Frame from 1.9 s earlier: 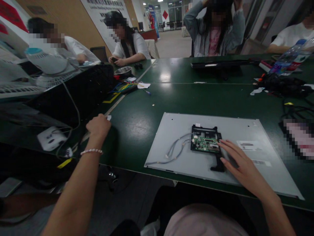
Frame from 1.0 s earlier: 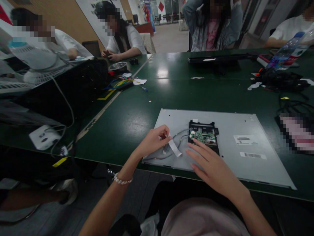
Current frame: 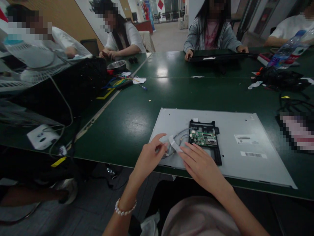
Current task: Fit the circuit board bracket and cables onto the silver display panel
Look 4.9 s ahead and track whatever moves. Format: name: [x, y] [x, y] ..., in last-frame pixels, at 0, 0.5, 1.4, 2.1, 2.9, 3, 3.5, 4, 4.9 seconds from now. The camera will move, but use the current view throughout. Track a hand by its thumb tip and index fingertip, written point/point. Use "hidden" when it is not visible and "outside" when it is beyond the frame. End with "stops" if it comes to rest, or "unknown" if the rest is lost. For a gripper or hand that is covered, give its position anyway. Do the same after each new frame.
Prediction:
long white tape strip: [175, 144] [176, 146] [175, 143] [175, 144] [175, 141] [174, 141] [175, 141] [178, 142] [184, 136]
left hand: [166, 145]/[167, 136] [171, 151]/[178, 142] [175, 154]/[179, 142] [170, 154]/[170, 140] [172, 153]/[172, 146] [172, 152]/[172, 143] [175, 152]/[177, 141] [181, 146]/[178, 137] [172, 137]/[164, 124]
right hand: [186, 162]/[177, 155] [184, 158]/[176, 154] [180, 170]/[177, 155] [183, 171]/[177, 155] [184, 168]/[178, 153] [185, 168]/[178, 153] [184, 170]/[178, 154] [190, 174]/[183, 158] [284, 139]/[280, 130]

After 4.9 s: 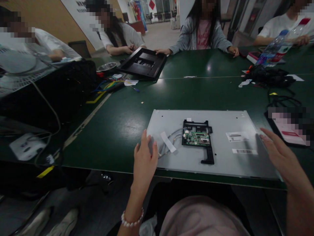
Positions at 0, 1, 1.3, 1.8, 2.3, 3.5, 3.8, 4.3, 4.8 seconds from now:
silver display panel: [206, 141] [195, 140] [187, 139] [177, 137] [170, 137] [161, 136] stops
black circuit board bracket with cables: [197, 136] [186, 135] [179, 134] [169, 132] [162, 132] [153, 131] [151, 131] [111, 118] [147, 130]
long white tape strip: [168, 142] [160, 142] [154, 140] [145, 137] [143, 137] [133, 137] [132, 137] [123, 135] [111, 133]
small white tape piece: [189, 119] [180, 119] [174, 118] [166, 117] [160, 117] [151, 116] [137, 109] stops
left hand: [155, 144]/[147, 131] [159, 147]/[149, 135] [159, 146]/[144, 134] [146, 140]/[136, 132] [156, 150]/[155, 144] [163, 142]/[153, 143] [164, 143]/[158, 149] [117, 127]/[112, 138] [157, 142]/[151, 151]
right hand: [264, 139]/[261, 130] [249, 140]/[246, 130] [240, 141]/[237, 130] [228, 140]/[224, 130] [219, 142]/[214, 131] [204, 151]/[198, 139] [204, 152]/[198, 140] [201, 153]/[196, 141] [200, 152]/[195, 140]

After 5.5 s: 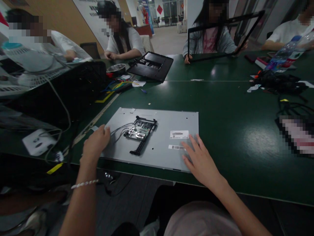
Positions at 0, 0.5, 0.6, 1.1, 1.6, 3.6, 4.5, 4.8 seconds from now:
silver display panel: [150, 138] [150, 138] [150, 138] [150, 138] [150, 138] [157, 140] [164, 141] [169, 144]
black circuit board bracket with cables: [140, 130] [140, 130] [140, 130] [140, 130] [140, 130] [146, 132] [153, 133] [157, 136]
long white tape strip: [95, 128] [90, 128] [89, 128] [82, 127] stops
small white tape piece: [132, 111] [132, 111] [132, 111] [134, 110] hidden hidden hidden [90, 121]
left hand: [109, 130]/[105, 128] [103, 128]/[105, 123] [108, 125]/[108, 120] [132, 114]/[133, 113] [107, 118]/[106, 119] [111, 119]/[109, 114] [109, 121]/[115, 119] [113, 121]/[120, 120]
right hand: [185, 156]/[182, 144] [185, 155]/[182, 143] [185, 155]/[182, 143] [187, 157]/[183, 144] [187, 157]/[184, 144] [218, 142]/[219, 128] unknown

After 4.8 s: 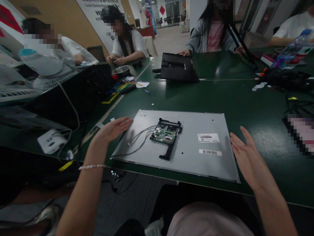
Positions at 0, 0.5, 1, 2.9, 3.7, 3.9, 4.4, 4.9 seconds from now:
silver display panel: [179, 142] [184, 142] [191, 143] [201, 144] stops
black circuit board bracket with cables: [166, 134] [172, 134] [179, 134] [191, 136] [192, 135] [194, 136] [199, 138] [202, 137]
left hand: [124, 120]/[130, 118] [129, 120]/[135, 117] [134, 121]/[139, 118] [148, 124]/[151, 119] [176, 142]/[184, 129] [178, 143]/[186, 129] [185, 147]/[191, 132] [188, 147]/[192, 132]
right hand: [237, 142]/[242, 129] [244, 145]/[250, 131] [252, 145]/[259, 133] [253, 148]/[261, 136] [201, 149]/[203, 130] [204, 149]/[205, 130] [211, 150]/[210, 133] [214, 149]/[211, 133]

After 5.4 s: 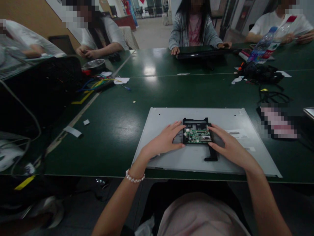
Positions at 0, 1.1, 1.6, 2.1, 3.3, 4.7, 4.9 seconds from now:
long white tape strip: [73, 131] [73, 131] [73, 131] [73, 131] [73, 131] [68, 132] [105, 131]
small white tape piece: [86, 122] hidden [83, 122] [94, 116] [190, 118] [188, 120] [188, 120]
left hand: [184, 146]/[186, 127] [103, 116]/[101, 113] [86, 125]/[82, 123] [98, 115]/[98, 118] [190, 123]/[190, 124] [73, 134]/[70, 132] [101, 133]/[99, 131]
right hand: [211, 144]/[207, 128] [214, 140]/[213, 126] [215, 140]/[213, 127] [215, 140]/[213, 127] [215, 144]/[214, 128] [213, 144]/[215, 125] [212, 144]/[215, 125]

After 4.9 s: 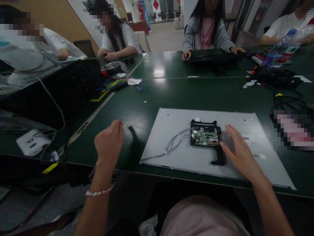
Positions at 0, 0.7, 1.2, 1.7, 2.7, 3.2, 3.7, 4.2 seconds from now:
long white tape strip: [127, 125] [177, 138] [174, 141] [173, 141] [177, 142] [177, 144] [179, 144] [177, 141]
left hand: [122, 127]/[119, 124] [176, 149]/[180, 136] [169, 155]/[170, 143] [170, 154]/[175, 142] [178, 147]/[178, 138] [178, 148]/[176, 139] [179, 147]/[178, 138] [164, 139]/[160, 130]
right hand: [222, 144]/[225, 126] [195, 157]/[186, 143] [181, 153]/[176, 152] [182, 154]/[176, 152] [180, 182]/[180, 156] [182, 177]/[180, 157] [236, 151]/[232, 135] [270, 139]/[272, 130]

